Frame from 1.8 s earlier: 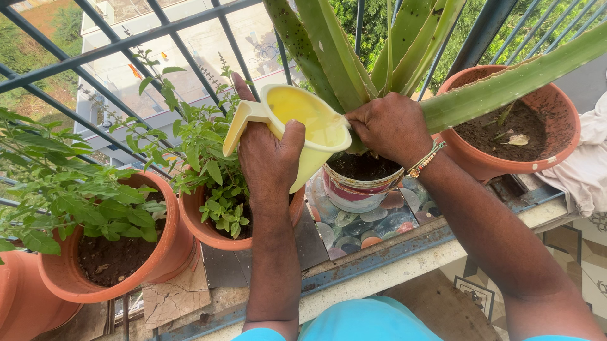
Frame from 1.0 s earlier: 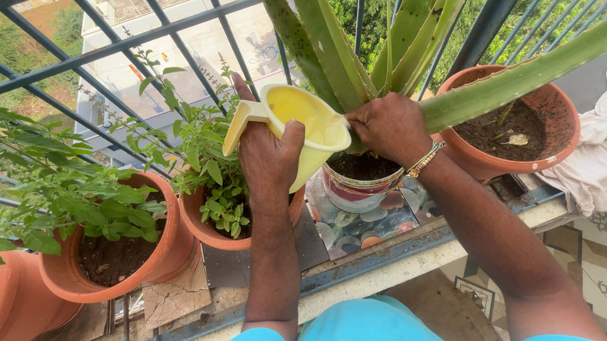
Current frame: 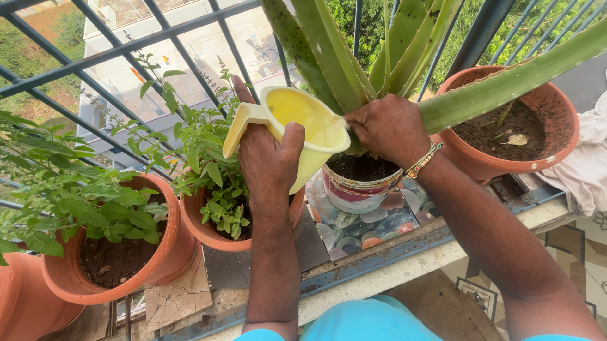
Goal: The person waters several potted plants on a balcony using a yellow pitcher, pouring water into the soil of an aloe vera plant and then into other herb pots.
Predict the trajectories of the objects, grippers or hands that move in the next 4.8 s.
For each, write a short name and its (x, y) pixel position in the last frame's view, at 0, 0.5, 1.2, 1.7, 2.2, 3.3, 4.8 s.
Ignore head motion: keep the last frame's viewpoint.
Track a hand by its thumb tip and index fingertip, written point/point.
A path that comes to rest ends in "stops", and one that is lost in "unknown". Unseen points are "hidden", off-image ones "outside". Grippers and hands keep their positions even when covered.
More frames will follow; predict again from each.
yellow plastic pitcher: (301, 130) (301, 130) (302, 131) (300, 131) (300, 129) (302, 127) (183, 205)
left hand: (295, 129)/(231, 80) (295, 129)/(230, 80) (298, 125)/(229, 81) (300, 126)/(230, 83) (304, 126)/(233, 85) (296, 126)/(229, 78) (115, 244)/(78, 163)
right hand: (352, 125)/(345, 119) (352, 126)/(346, 119) (350, 124)/(349, 117) (351, 126)/(351, 119) (355, 128)/(357, 116) (349, 123)/(347, 118) (330, 157)/(328, 142)

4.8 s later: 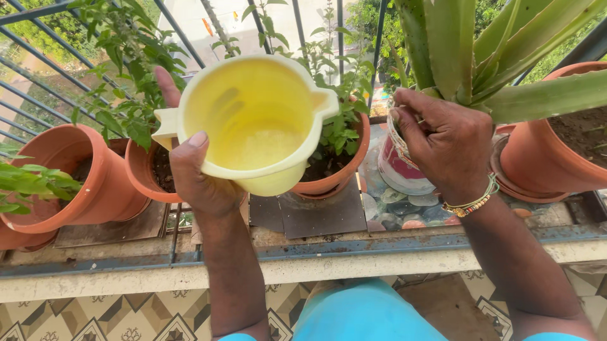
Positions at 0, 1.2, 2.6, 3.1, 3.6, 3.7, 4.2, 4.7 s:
yellow plastic pitcher: (252, 127) (218, 103) (206, 101) stops
left hand: (197, 141)/(168, 69) (204, 111)/(148, 58) (173, 96)/(187, 61) (176, 95)/(187, 61) (181, 95)/(187, 60) stops
right hand: (397, 109)/(399, 93) (297, 114)/(293, 109) (277, 112)/(274, 107) stops

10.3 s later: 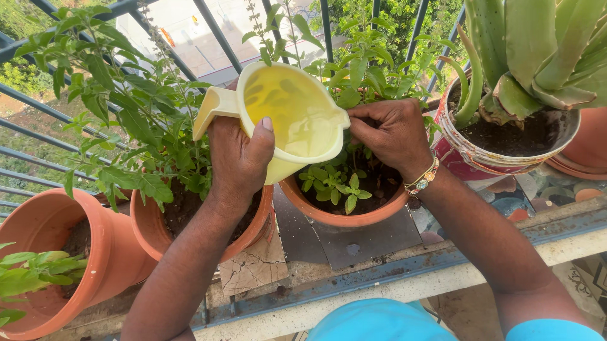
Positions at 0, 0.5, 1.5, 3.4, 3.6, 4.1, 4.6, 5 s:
yellow plastic pitcher: (288, 120) (291, 119) (284, 102) (281, 104) (284, 104) (284, 107) (274, 105) (270, 103)
left hand: (267, 126)/(261, 79) (270, 124)/(259, 76) (256, 101)/(260, 59) (258, 111)/(255, 61) (260, 109)/(257, 61) (264, 115)/(254, 62) (249, 119)/(241, 65) (252, 117)/(247, 62)

